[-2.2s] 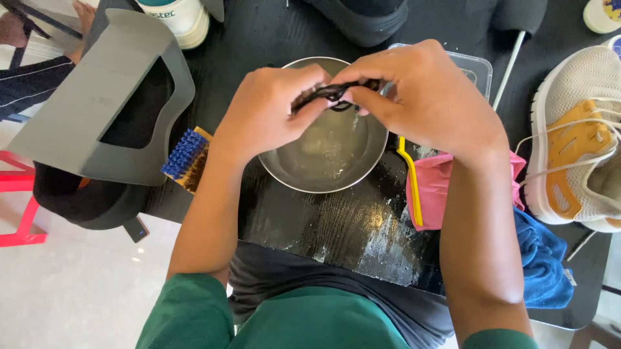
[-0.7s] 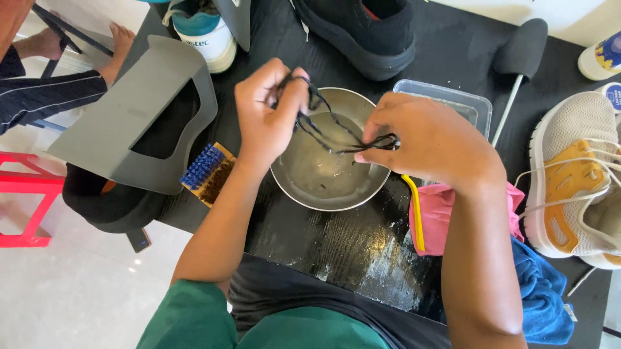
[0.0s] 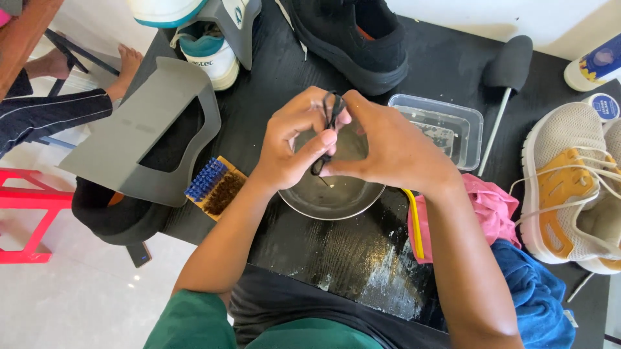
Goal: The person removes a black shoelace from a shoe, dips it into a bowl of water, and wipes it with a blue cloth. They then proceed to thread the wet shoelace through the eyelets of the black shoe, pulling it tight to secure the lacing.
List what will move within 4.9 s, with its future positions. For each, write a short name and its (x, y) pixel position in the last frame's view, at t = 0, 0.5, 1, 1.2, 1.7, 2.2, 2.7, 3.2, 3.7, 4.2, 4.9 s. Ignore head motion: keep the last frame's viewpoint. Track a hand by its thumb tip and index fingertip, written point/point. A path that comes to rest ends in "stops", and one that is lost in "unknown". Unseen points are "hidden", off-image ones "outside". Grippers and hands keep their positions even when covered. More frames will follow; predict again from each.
black shoelace: (329, 131) (352, 130) (366, 117) (378, 117) (402, 110) (442, 112) (416, 133) (394, 105) (450, 78) (466, 67) (445, 79)
left hand: (332, 132)/(326, 155) (253, 89)/(249, 125) (330, 108)/(323, 108) (347, 132)/(333, 115) (347, 135)/(352, 163) (370, 150)/(348, 163) (329, 122)/(319, 138) (324, 121)/(310, 141) (342, 122)/(343, 120) (338, 125)/(318, 133) (342, 136)/(335, 154)
right hand: (321, 172)/(342, 136) (369, 110)/(370, 112) (431, 81)/(420, 83) (425, 95)/(409, 97) (498, 66)/(469, 77) (564, 47)/(546, 64) (489, 125)/(463, 93) (421, 104)/(458, 134) (504, 48)/(495, 99) (486, 81)/(448, 70) (460, 68)/(436, 90)

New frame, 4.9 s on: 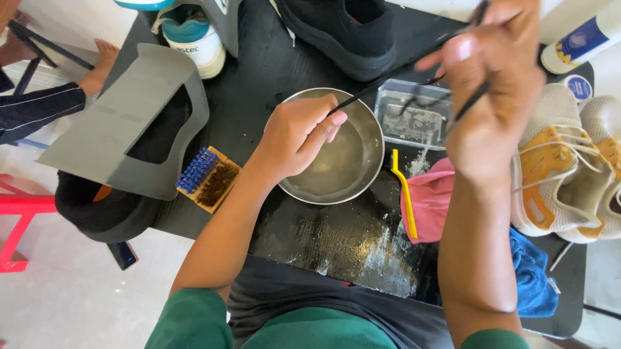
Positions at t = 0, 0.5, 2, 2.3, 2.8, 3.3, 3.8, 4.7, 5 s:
black shoelace: (437, 53) (592, 164) (418, 255) (409, 244) (424, 319) (395, 299) (366, 280) (329, 288) (280, 274)
blue cloth: (532, 279) (532, 279) (388, 256) (370, 256) (383, 276) (430, 277) (355, 249) (331, 263) (307, 291)
left hand: (337, 116)/(329, 136) (372, 150)/(339, 159) (323, 225)/(395, 248) (358, 234)/(365, 245) (341, 231)/(357, 276) outside/(452, 326) (349, 242)/(350, 232) (362, 317)/(331, 258) (283, 241)/(297, 239)
right hand: (454, 39)/(428, 65) outside (372, 297)/(368, 261) (386, 288)/(387, 266) (422, 262)/(379, 241) (455, 240)/(416, 265) (356, 279)/(353, 238) (344, 286)/(356, 294) (342, 321)/(369, 255)

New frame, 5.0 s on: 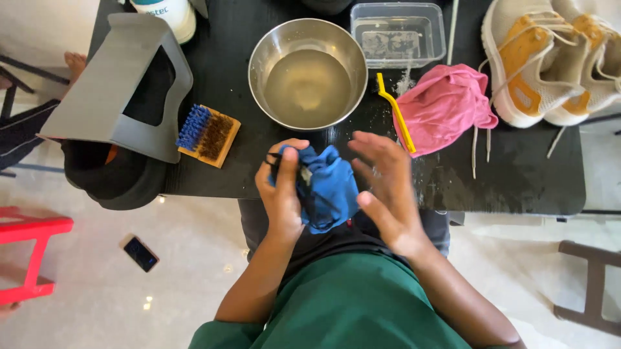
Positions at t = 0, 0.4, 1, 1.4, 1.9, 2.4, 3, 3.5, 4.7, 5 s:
black shoelace: (296, 179) (338, 226) (325, 184) (342, 202) (336, 201) (364, 185) (404, 123) outside (487, 11) (468, 184)
blue cloth: (323, 189) (350, 194) (354, 184) (363, 212) (457, 153) (460, 112) (476, 121) stops
black shoe with orange insole: (325, 6) (325, 6) (325, 6) (325, 6) (325, 6) (325, 6) (325, 6) (325, 6) outside (379, 143)
left hand: (292, 145)/(305, 147) (336, 209)/(347, 194) (246, 172)/(273, 178) (358, 167)/(356, 184) (365, 187)/(333, 215) (384, 194)/(360, 188) (395, 118)/(397, 121) (352, 98)/(335, 101) (320, 121)/(296, 101) (305, 195)/(236, 112)
right hand: (360, 196)/(374, 138) (348, 196)/(344, 182) (427, 139)/(387, 145) (358, 223)/(374, 182) (484, 119)/(486, 127) (417, 128)/(448, 100) (397, 133)/(401, 144) outside (441, 2)/outside (489, 194)/(475, 168)

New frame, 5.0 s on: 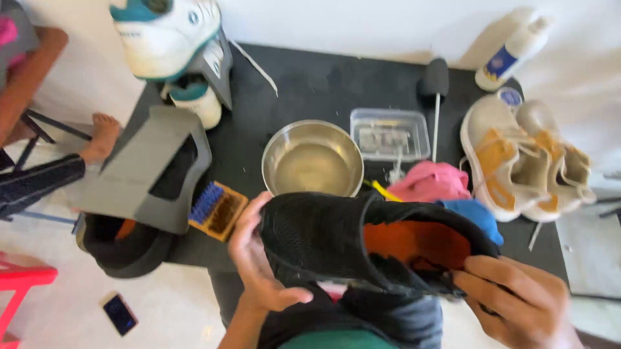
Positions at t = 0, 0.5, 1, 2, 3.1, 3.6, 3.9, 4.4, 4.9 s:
black shoelace: (454, 286) (423, 279) (421, 272) (467, 272) (342, 210) (350, 204) (374, 196) (376, 168) (373, 177)
black shoe with orange insole: (374, 242) (363, 252) (358, 243) (361, 230) stops
steel bowl: (312, 165) (312, 165) (311, 160) (309, 132) stops
left hand: (307, 295)/(254, 216) (328, 294)/(309, 242) (302, 204)/(291, 205) (324, 226)/(317, 218) (256, 207)/(269, 214) (159, 240)/(178, 250) (254, 217)/(235, 232) (333, 181)/(315, 169) (334, 186)/(339, 188)
right hand: (474, 298)/(459, 272) (432, 272)/(421, 268) (422, 264)/(416, 262) (483, 252)/(486, 257) (434, 198)/(408, 194) unknown

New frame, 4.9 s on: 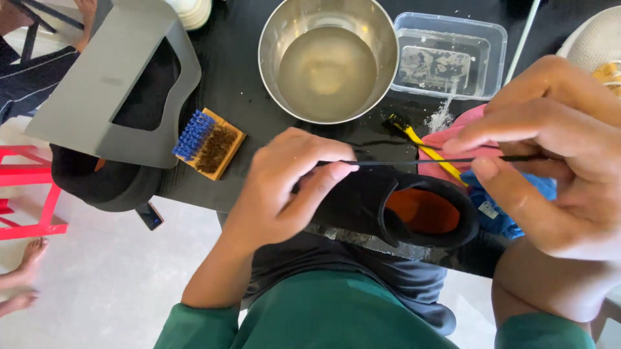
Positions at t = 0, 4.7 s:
black shoelace: (408, 161) (375, 151)
left hand: (343, 168)/(352, 168) (355, 208)/(357, 162)
right hand: (479, 144)/(454, 138) (569, 216)/(563, 172)

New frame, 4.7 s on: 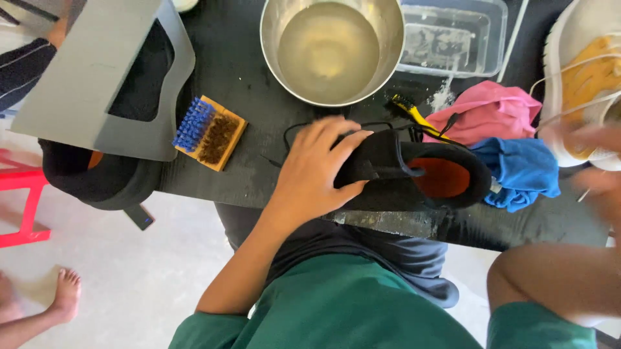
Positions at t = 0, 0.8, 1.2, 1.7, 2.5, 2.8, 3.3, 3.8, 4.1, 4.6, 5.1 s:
black shoelace: (378, 126) (401, 136) (427, 221) (441, 205) (387, 116) (380, 116) (386, 117) (389, 131) (385, 140) (370, 156) (365, 145)
black shoe with orange insole: (398, 173) (392, 184) (388, 186) (393, 185) (400, 178) (400, 178) (406, 182) (427, 189) (415, 200) (404, 214) (406, 208)
left hand: (365, 183)/(367, 135) (379, 186)/(401, 176) (393, 180)/(433, 176) (403, 177)/(402, 155) (374, 188)/(418, 174) (359, 181)/(416, 185) (373, 175)/(403, 159) (419, 232)/(437, 220) (398, 268)/(401, 261) (389, 285)/(370, 297) (397, 259)/(378, 232)
right hand: (576, 175)/(567, 134) (405, 229)/(416, 215) (408, 229)/(420, 224) (424, 224)/(440, 221) (432, 217)/(447, 214) (431, 214)/(445, 209) (456, 211)/(462, 180) (420, 264)/(408, 238) (420, 298)/(401, 275) (386, 292)/(403, 279) (409, 256)/(411, 254)

